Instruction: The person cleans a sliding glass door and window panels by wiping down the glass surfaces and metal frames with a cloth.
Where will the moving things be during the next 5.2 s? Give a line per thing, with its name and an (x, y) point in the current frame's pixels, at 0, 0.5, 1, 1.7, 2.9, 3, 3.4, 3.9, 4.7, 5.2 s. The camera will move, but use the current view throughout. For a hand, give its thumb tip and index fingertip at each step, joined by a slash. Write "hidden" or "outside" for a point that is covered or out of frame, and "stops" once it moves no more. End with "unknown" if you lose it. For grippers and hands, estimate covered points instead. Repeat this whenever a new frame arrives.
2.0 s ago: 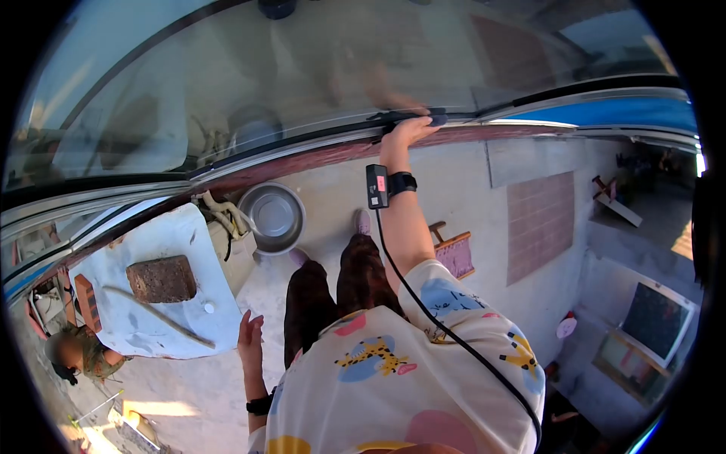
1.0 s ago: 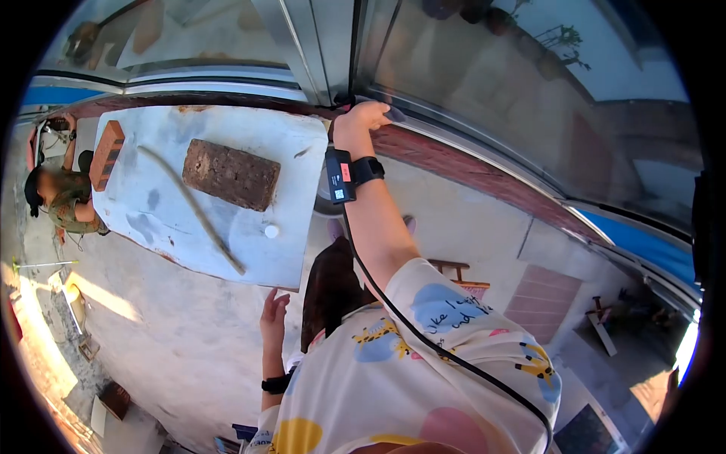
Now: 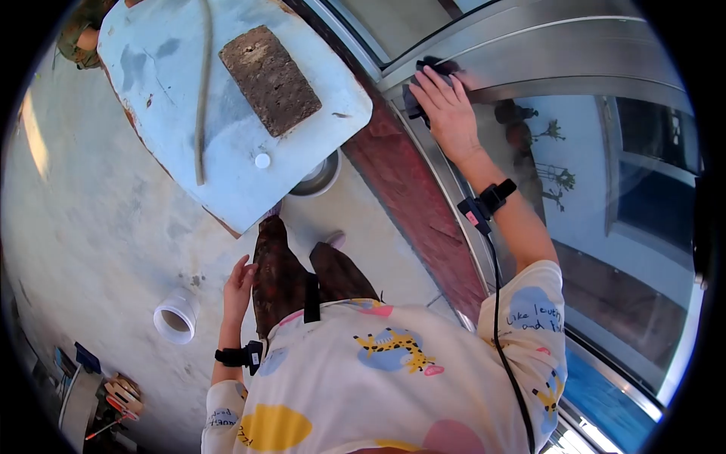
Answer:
dark gray cleaning cloth: (429, 85) (423, 88) (438, 236) (456, 283) (492, 362) (481, 362) (503, 372) (542, 387) (515, 359) (522, 364)
left hand: (252, 265)/(249, 250) (262, 252)/(260, 233) (340, 248)/(339, 219) (461, 280)/(457, 276) (486, 370)/(493, 367) (493, 365)/(497, 362) (499, 351)/(498, 346) (512, 355)/(510, 350) (491, 373)/(489, 367) (490, 376)/(487, 370)
right hand: (430, 110)/(418, 89) (419, 115)/(407, 102) (446, 220)/(439, 210) (463, 287)/(453, 276) (485, 363)/(491, 357) (481, 368)/(487, 362) (503, 378)/(508, 374) (544, 387)/(541, 389) (517, 359)/(513, 362) (523, 367)/(518, 365)

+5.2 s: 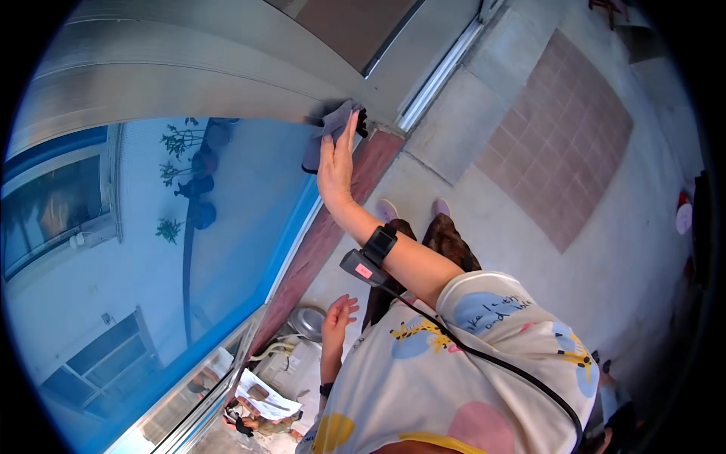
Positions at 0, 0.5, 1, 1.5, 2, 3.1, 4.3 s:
dark gray cleaning cloth: (334, 133) (318, 117) (100, 80) hidden hidden hidden hidden
left hand: (347, 306)/(349, 295) (338, 301)/(340, 290) (323, 274)/(325, 260) outside unknown
right hand: (335, 131)/(360, 113) (313, 117)/(336, 77) unknown

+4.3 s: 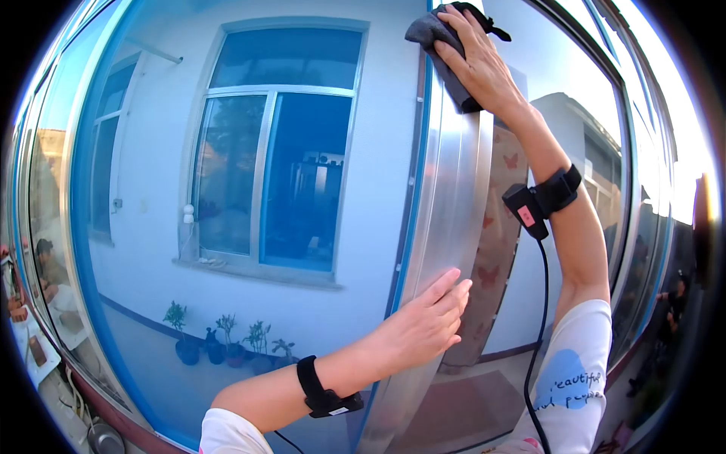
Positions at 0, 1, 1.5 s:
dark gray cleaning cloth: (448, 45) (454, 42) (466, 143)
right hand: (440, 36)/(444, 7) (449, 34)/(439, 8) (465, 158)/(461, 115)

